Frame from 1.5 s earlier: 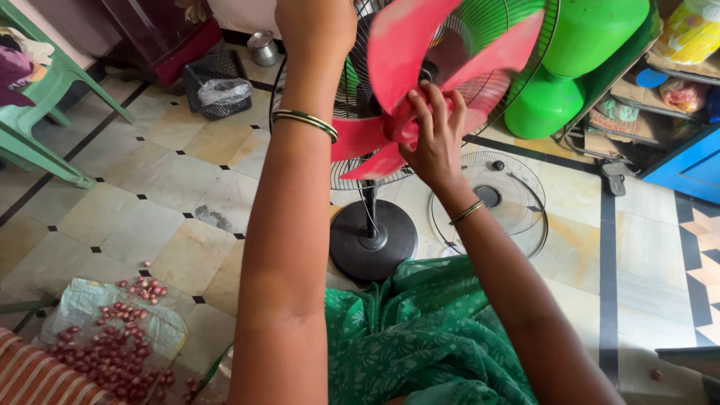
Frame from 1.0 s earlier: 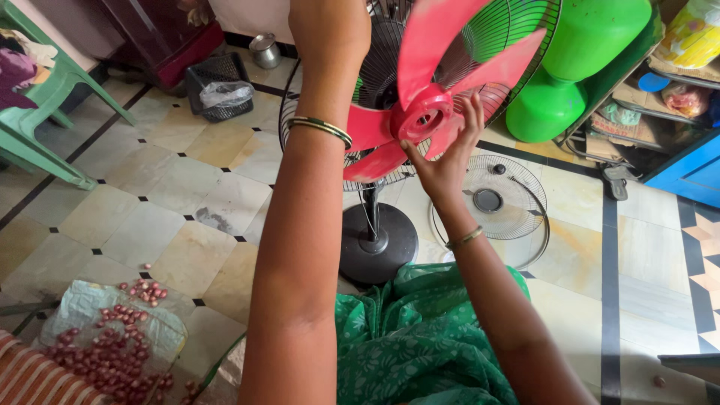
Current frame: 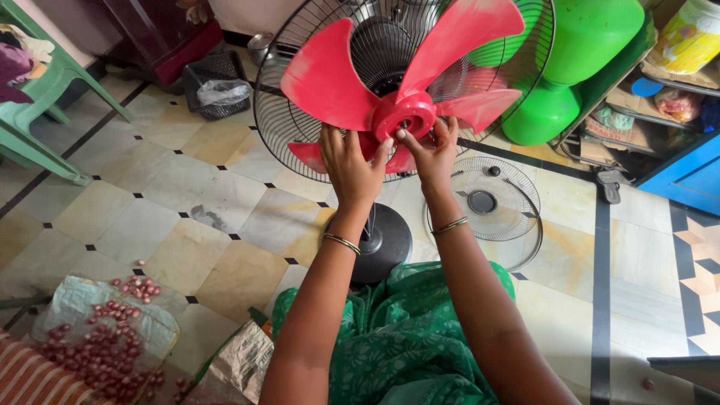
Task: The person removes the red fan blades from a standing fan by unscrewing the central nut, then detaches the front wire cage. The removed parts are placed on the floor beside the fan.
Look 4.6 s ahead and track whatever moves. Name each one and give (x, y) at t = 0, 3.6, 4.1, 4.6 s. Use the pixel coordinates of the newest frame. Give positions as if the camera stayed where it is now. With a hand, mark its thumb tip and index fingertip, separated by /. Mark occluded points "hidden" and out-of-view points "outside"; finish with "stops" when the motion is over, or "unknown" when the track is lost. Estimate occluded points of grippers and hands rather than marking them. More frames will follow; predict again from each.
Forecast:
red fan blades: (405, 118) (396, 137) (389, 140) (402, 130)
right hand: (398, 133)/(416, 121) (416, 149)/(413, 125) (411, 155)/(399, 124) (425, 138)/(424, 101)

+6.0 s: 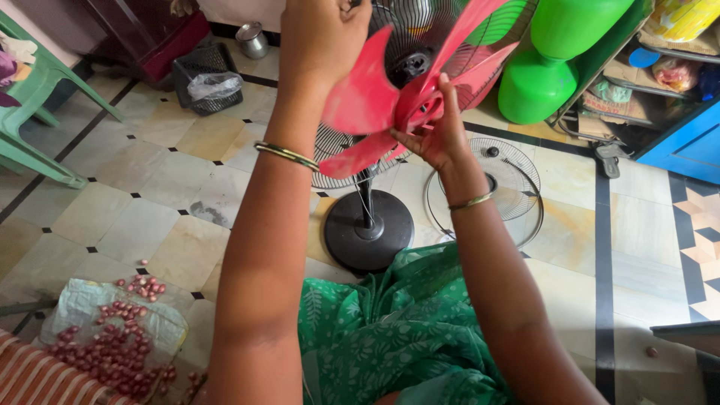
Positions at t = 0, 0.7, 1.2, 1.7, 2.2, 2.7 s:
red fan blades: (420, 107) (423, 99) (422, 96) (424, 88) (432, 86) (438, 101)
black standing fan with rear wire cage: (405, 70) (382, 86) (390, 79) (389, 73) (387, 67) (412, 71)
left hand: outside/(345, 17) outside/(357, 13) (378, 6)/(364, 16) unknown
right hand: (446, 80)/(412, 101) (393, 112)/(461, 61) (396, 91)/(446, 72) (394, 84)/(453, 64) (393, 98)/(456, 65) (410, 94)/(459, 86)

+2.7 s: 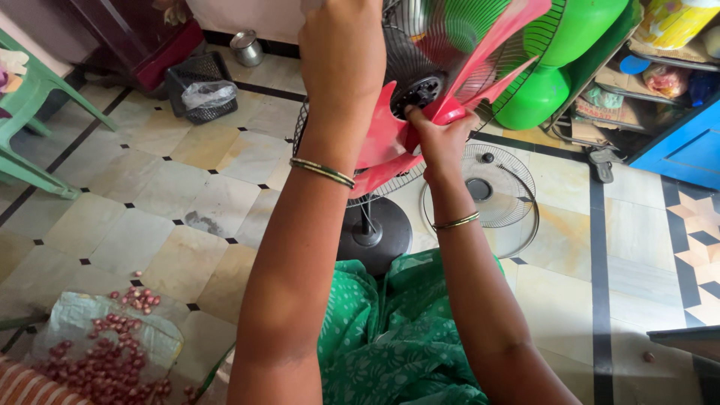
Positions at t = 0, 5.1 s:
red fan blades: (439, 117) (410, 128)
left hand: outside/(366, 3) (398, 155)/(396, 139)

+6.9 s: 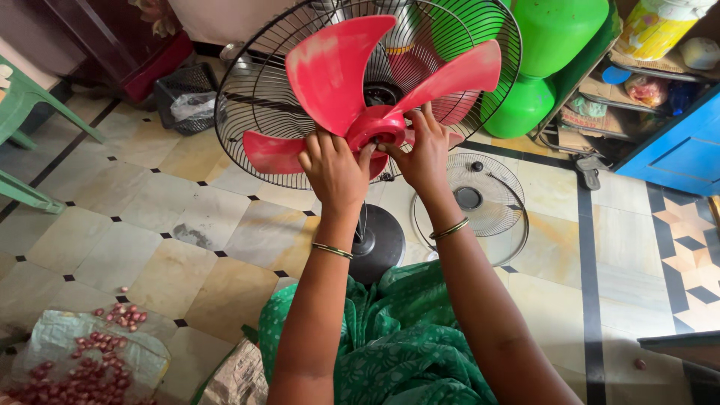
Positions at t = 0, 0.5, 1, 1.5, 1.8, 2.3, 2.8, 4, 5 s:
red fan blades: (377, 130) (379, 139) (382, 153) (380, 151) (365, 163) (415, 206) (517, 160) (528, 205) (528, 205)
round white plastic lid: (415, 221) (415, 221) (415, 221) (415, 221) (415, 221) (415, 221) (415, 221) (415, 221) (404, 232)
left hand: (372, 145)/(338, 134) (371, 159)/(340, 133) (370, 178)/(346, 142) (382, 165)/(346, 148) (383, 170)/(382, 166) (400, 218)/(377, 197) (345, 165)/(342, 160) (384, 244)/(385, 232) (361, 269)/(359, 256)
right hand: (379, 148)/(404, 115) (383, 158)/(403, 116) (395, 167)/(407, 132) (384, 162)/(403, 130) (380, 139)/(380, 129) (418, 217)/(437, 201) (520, 170)/(536, 166) (427, 227)/(427, 220) (424, 240)/(429, 240)

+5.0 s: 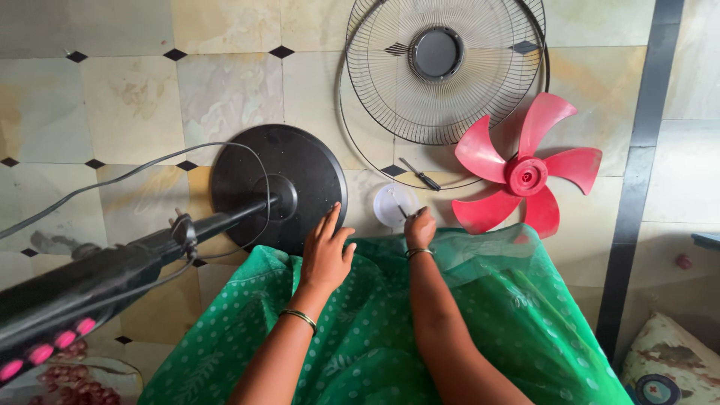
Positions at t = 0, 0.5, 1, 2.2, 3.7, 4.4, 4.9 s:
round white plastic lid: (395, 206) (340, 188) (336, 191) (351, 231) (322, 195) (351, 195) (341, 197)
left hand: (353, 246)/(350, 232) (318, 235)/(302, 220) (323, 189)/(322, 178) (346, 193)/(355, 178) (351, 193)/(349, 186) (364, 185)/(362, 180) (376, 174)/(373, 168)
right hand: (414, 212)/(419, 211) (362, 195)/(370, 193) (377, 183)/(385, 182) (362, 191)/(367, 186) (386, 178)/(387, 173) (394, 179)/(389, 179) (389, 172)/(388, 173)

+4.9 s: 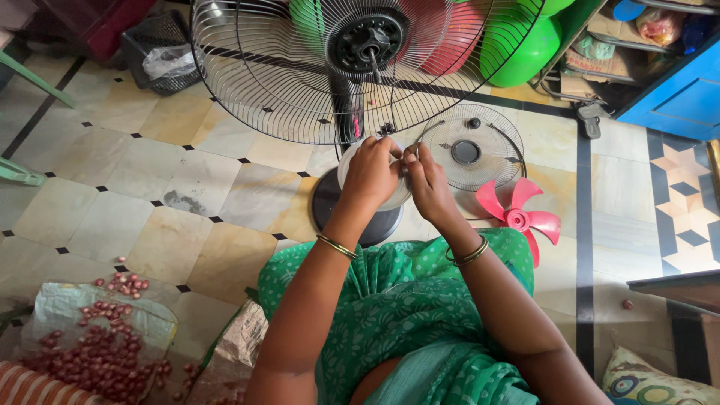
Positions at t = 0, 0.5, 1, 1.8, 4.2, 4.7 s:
black standing fan with rear wire cage: (367, 47) (367, 47) (367, 47) (367, 47) hidden (325, 31)
round white plastic lid: (380, 182) (392, 173) (393, 167) (389, 141) hidden hidden
left hand: (398, 160)/(395, 154) (387, 142)/(382, 144) (369, 155)/(360, 163) (335, 186)/(340, 191) unknown
right hand: (412, 158)/(409, 159) (413, 158)/(412, 158) (419, 152)/(419, 153) (393, 125)/(401, 121) (371, 109)/(373, 104) (340, 82)/(338, 74)

